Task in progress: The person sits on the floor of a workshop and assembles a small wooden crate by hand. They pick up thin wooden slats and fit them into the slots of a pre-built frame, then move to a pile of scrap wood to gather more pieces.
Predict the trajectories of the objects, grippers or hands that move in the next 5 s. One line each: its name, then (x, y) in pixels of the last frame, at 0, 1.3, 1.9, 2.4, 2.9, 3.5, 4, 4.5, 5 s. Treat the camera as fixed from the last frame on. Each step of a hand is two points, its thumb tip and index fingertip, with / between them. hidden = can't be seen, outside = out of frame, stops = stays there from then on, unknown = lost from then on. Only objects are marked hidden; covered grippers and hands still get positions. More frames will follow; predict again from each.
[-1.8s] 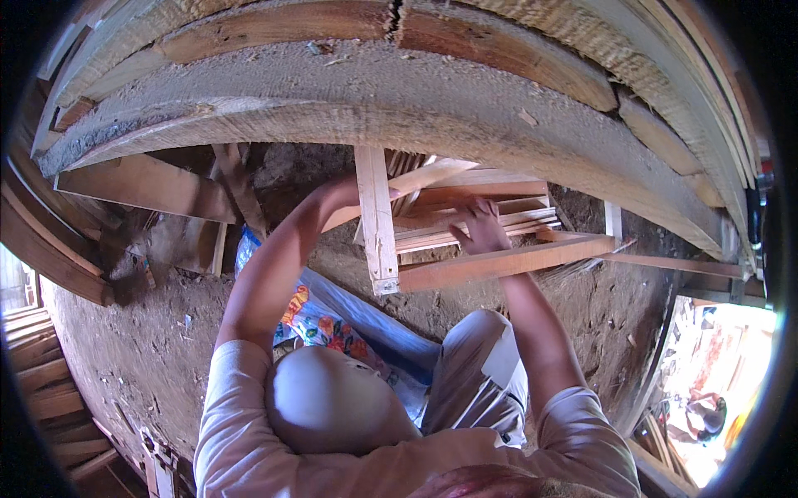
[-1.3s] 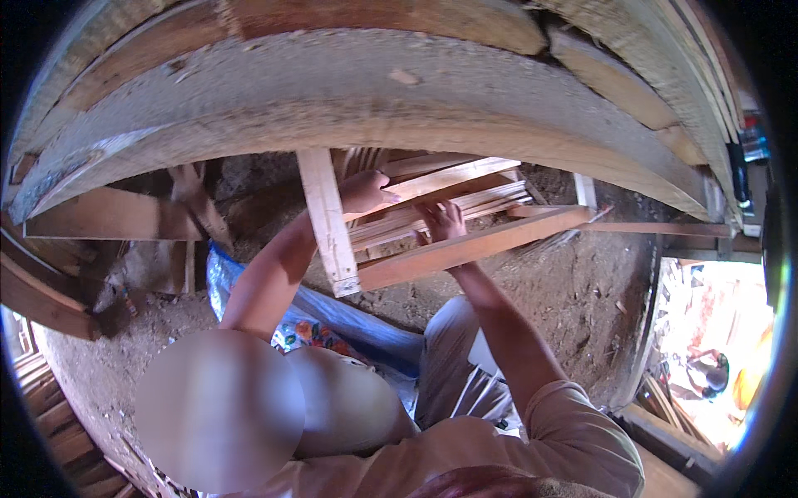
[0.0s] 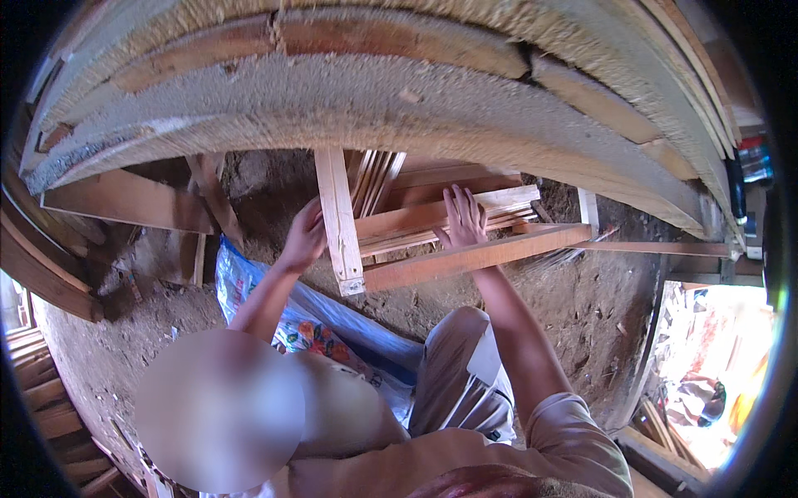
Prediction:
light wooden slat with reddish face: (434, 214) (408, 224) stops
left hand: (332, 215)/(342, 199) (302, 462)/(286, 436) (205, 450)/(202, 436) outside outside (166, 488)/(179, 496) (210, 429)/(217, 435) (303, 392)/(309, 386) (503, 433)/(499, 417)
right hand: (435, 231)/(448, 194) (396, 437)/(398, 444) (623, 404)/(616, 402) (679, 279)/(653, 280) (586, 149)/(602, 166) (591, 162)/(604, 175) (605, 375)/(599, 356) (628, 379)/(623, 377) (432, 210)/(437, 212)

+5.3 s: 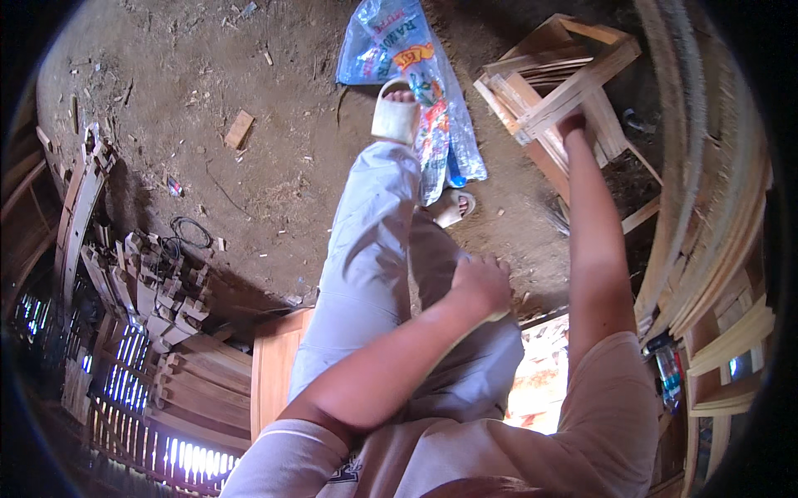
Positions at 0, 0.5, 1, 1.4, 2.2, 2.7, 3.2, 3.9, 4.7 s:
short pale wooden slat: hidden hidden (554, 73) (559, 62) (557, 68) (568, 72) (581, 185) (593, 330) (645, 270)
left hand: (506, 290)/(492, 268) (505, 310)/(490, 287) (506, 301)/(489, 280) (511, 297)/(493, 280) (513, 301)/(494, 284) (512, 302)/(493, 285) (499, 274)/(477, 255) (478, 147)/(465, 149) (287, 125)/(300, 118)
right hand: (551, 94)/(551, 98) (553, 70)/(554, 82) (549, 59)/(549, 71) (554, 55)/(552, 63) (568, 57)/(562, 61) (566, 69)/(569, 67) (609, 160)/(600, 159) (574, 360)/(599, 341) (619, 295)/(649, 273)

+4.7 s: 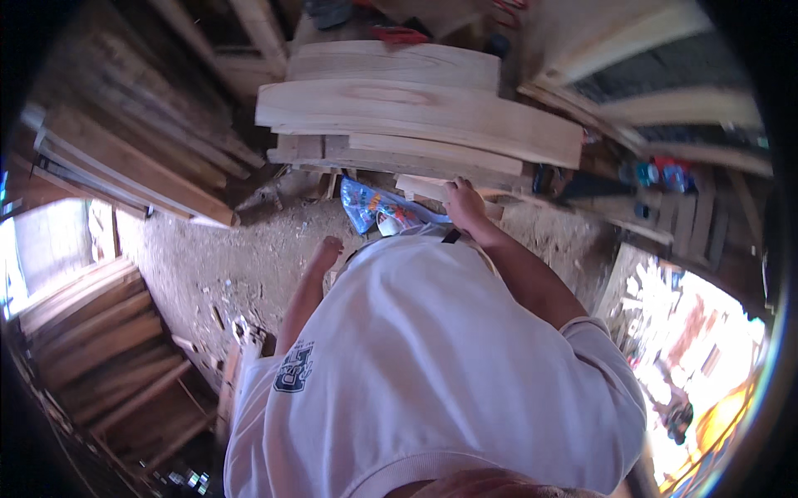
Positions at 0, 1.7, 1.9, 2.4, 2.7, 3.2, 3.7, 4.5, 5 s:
short pale wooden slat: (433, 189) (421, 222) (446, 224) (336, 250) (348, 239) (370, 220) (392, 202) (482, 234) (527, 262)
left hand: (339, 247)/(343, 245) (420, 228)/(416, 223) (421, 228)/(413, 224) (334, 254)/(332, 256) (343, 266)/(340, 268) (359, 214)/(352, 217) (394, 201)/(385, 201) (479, 235)/(469, 231) (526, 259)/(516, 258)
right hand: (445, 203)/(445, 185) (430, 229)/(431, 215) (468, 249)/(479, 227) (563, 260)/(563, 266) (505, 257)/(511, 251) (520, 269)/(516, 272) (394, 364)/(386, 368) (500, 371)/(496, 371) (462, 376)/(454, 377)

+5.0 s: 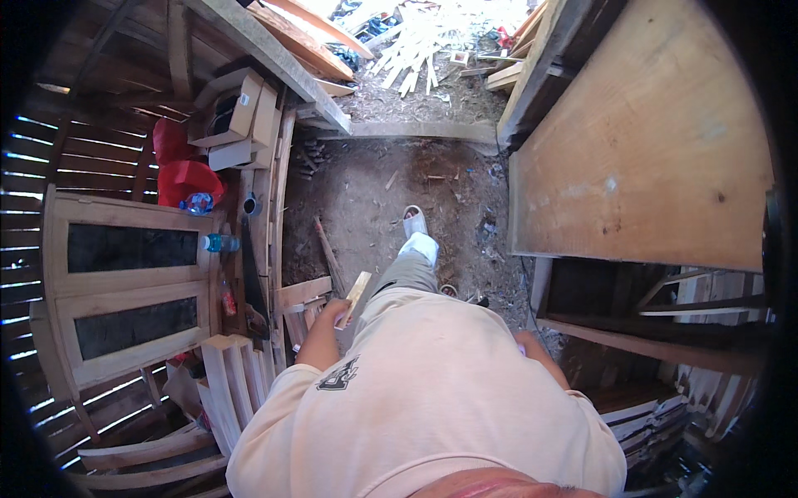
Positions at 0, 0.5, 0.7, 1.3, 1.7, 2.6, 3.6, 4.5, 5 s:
short pale wooden slat: (353, 299) (356, 229) (361, 176) (333, 146) (347, 126) (384, 65) (401, 47) (384, 33) (396, 33)
left hand: (350, 300)/(352, 310) (353, 230)/(353, 238) (355, 181)/(353, 191) (329, 150)/(329, 162) (343, 126)/(345, 136) (378, 71)/(373, 75) (397, 48)/(390, 54) (382, 38)/(381, 40) (396, 37)/(395, 40)
right hand: (507, 333)/(509, 341) (520, 257)/(519, 262) (516, 245)/(516, 248) (501, 130)/(503, 136) (484, 80)/(485, 87) (424, 57)/(442, 60) (438, 57)/(443, 62) (412, 42)/(414, 44) (405, 28)/(407, 32)

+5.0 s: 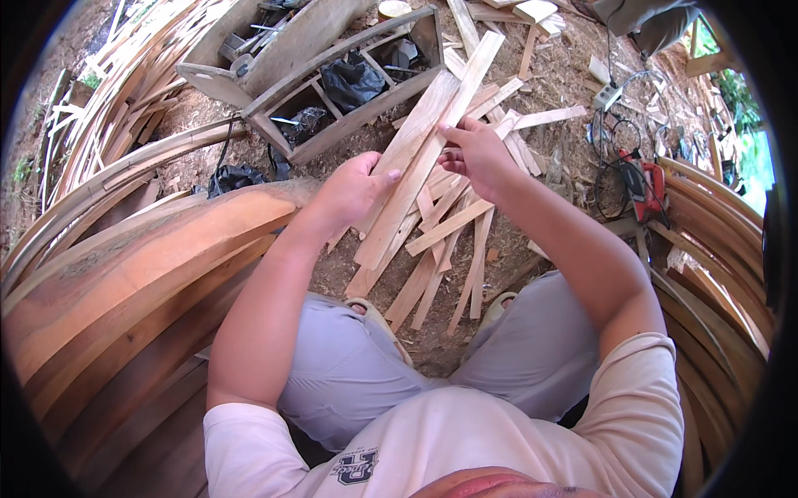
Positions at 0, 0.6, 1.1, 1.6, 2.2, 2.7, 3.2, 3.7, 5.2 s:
short pale wooden slat: (405, 144) (403, 157) (357, 172) (363, 161) (386, 142) (388, 139) (367, 157) (373, 165) (345, 152)
long whitish wooden slat: (430, 149) (427, 154) (374, 163) (377, 154) (397, 135) (397, 140) (377, 160) (378, 171) (353, 156)
long tan wooden slat with grey patch: hidden hidden (452, 127) (450, 124) (451, 127) (398, 142) (377, 163) (384, 172) (361, 149)
short reddish wooden slat: (428, 212) (428, 212) (428, 212) (428, 212) (428, 212) (428, 212) (428, 212) (428, 212) (425, 177)
left hand: (399, 175)/(395, 168) (403, 183)/(409, 159) (368, 191)/(347, 199) (374, 187)/(352, 181) (399, 145)/(394, 162) (392, 144)/(396, 159) (379, 169)/(350, 175) (388, 182)/(355, 181) (347, 128)/(373, 145)
right hand: (440, 126)/(442, 134) (425, 118)/(432, 128) (416, 185)/(423, 194) (432, 142)/(433, 148) (435, 126)/(427, 151) (371, 195)/(385, 189) (452, 208)/(447, 197) (468, 180)/(461, 178) (414, 181)/(420, 186)

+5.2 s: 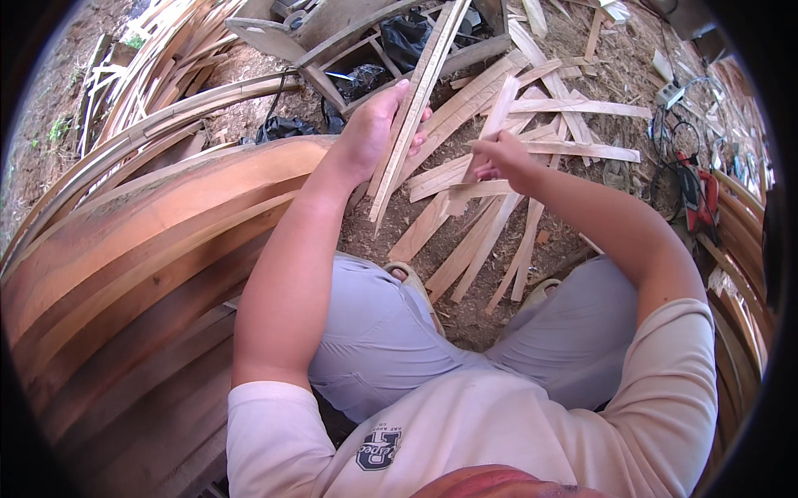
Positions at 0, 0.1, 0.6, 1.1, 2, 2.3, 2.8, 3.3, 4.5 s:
short pale wooden slat: (404, 106) (398, 107) (425, 98) (431, 99) hidden hidden hidden hidden hidden
long whitish wooden slat: (413, 106) (407, 104) (431, 89) (438, 82) hidden hidden hidden hidden hidden
long tan wooden slat with grey patch: (420, 106) (414, 104) (437, 81) (443, 73) (443, 80) (438, 100) (435, 92) (435, 94) (423, 89)
short reddish wooden slat: (487, 139) (485, 124) (474, 91) (482, 84) (494, 93) (502, 99) (517, 104) (509, 109) hidden
left hand: (407, 81)/(434, 102) (396, 80)/(425, 100) (409, 57)/(471, 86) (431, 64)/(470, 94) (453, 97)/(444, 92) (450, 111)/(448, 95) (438, 109)/(438, 95) (455, 120)/(436, 102) (428, 132)/(395, 121)
right hand: (472, 147)/(477, 154) (474, 130)/(476, 130) (452, 82)/(445, 83) (454, 90)/(451, 87) (461, 77)/(458, 79) (459, 87)/(461, 83) (448, 91)/(452, 94) (459, 100)/(452, 98) (540, 116)/(532, 106)

